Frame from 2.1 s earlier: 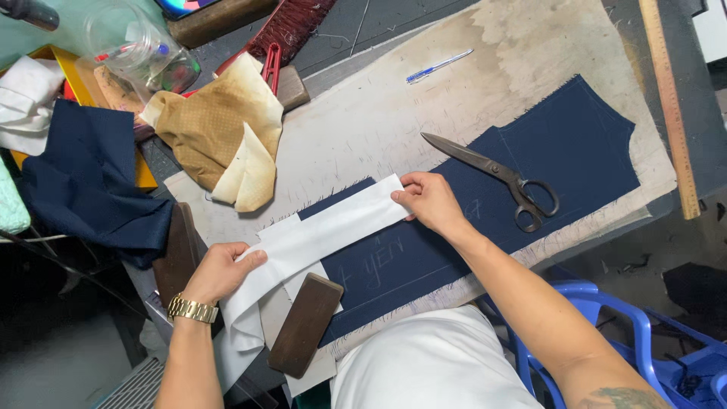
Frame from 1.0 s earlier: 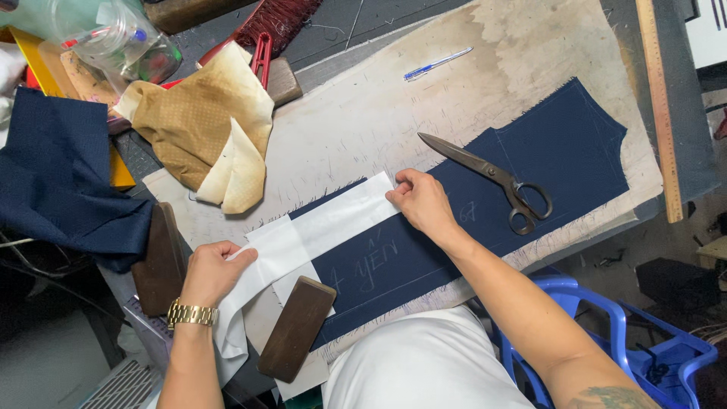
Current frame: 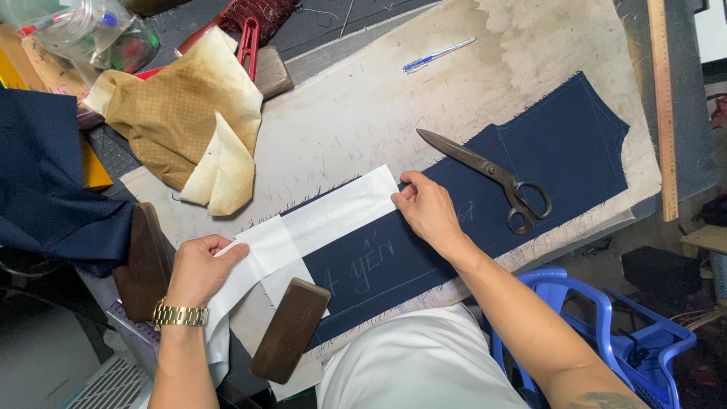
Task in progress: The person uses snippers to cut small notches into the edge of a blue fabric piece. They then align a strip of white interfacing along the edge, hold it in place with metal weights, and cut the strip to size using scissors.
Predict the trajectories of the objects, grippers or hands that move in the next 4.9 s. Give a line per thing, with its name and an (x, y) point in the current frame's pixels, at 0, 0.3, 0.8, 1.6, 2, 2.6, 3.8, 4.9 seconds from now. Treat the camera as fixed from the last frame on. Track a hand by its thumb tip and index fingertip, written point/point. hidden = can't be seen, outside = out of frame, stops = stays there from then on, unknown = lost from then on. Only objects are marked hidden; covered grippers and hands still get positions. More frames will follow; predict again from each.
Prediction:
brown rectangular metal weight: (290, 329) (290, 329) (290, 329) (290, 329) (290, 329) (290, 329) (341, 261) (402, 208)
large tailor's scissors: (498, 175) (498, 175) (498, 175) (498, 175) (498, 175) (498, 175) (498, 175) (491, 198)
left hand: (243, 251)/(237, 255) (244, 254)/(238, 258) (240, 251)/(234, 253) (241, 247)/(232, 250) (242, 247)/(232, 249) (242, 247)/(237, 235) (256, 246)/(246, 241) (249, 256)/(250, 243)
right hand: (397, 199)/(401, 180) (400, 203)/(403, 183) (395, 197)/(401, 177) (395, 196)/(402, 175) (397, 196)/(403, 175) (396, 195)/(403, 175) (355, 293)/(348, 265) (512, 245)/(517, 213)

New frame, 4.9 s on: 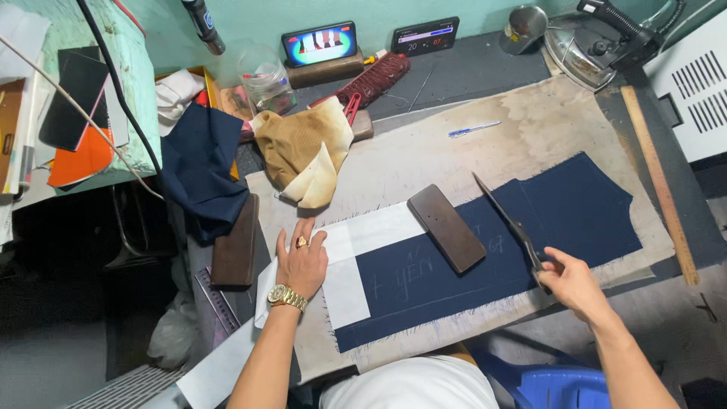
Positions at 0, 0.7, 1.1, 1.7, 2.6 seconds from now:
large tailor's scissors: (520, 234) (378, 320) (368, 313) (363, 301) (362, 286)
right hand: (541, 274)/(544, 251) (384, 357)/(384, 375) (365, 354)/(367, 363) (358, 341)/(355, 344) (355, 327)/(363, 338)

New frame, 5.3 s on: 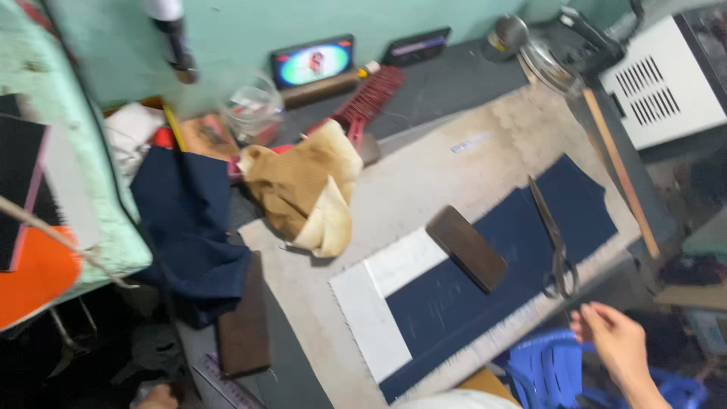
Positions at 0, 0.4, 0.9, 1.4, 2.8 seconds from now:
brown rectangular metal weight: (467, 248) (467, 248) (460, 231) (424, 298) (429, 296)
large tailor's scissors: (553, 237) (553, 233) (543, 231) (559, 221) (514, 204)
left hand: (179, 390)/(177, 404) outside/(119, 408) (490, 229)/(460, 226) (448, 290)/(427, 293) (457, 239)/(457, 236)
right hand: (586, 310)/(586, 307) (561, 258)/(565, 246) (563, 274)/(549, 256) (592, 245)/(578, 248) (554, 207)/(526, 207)

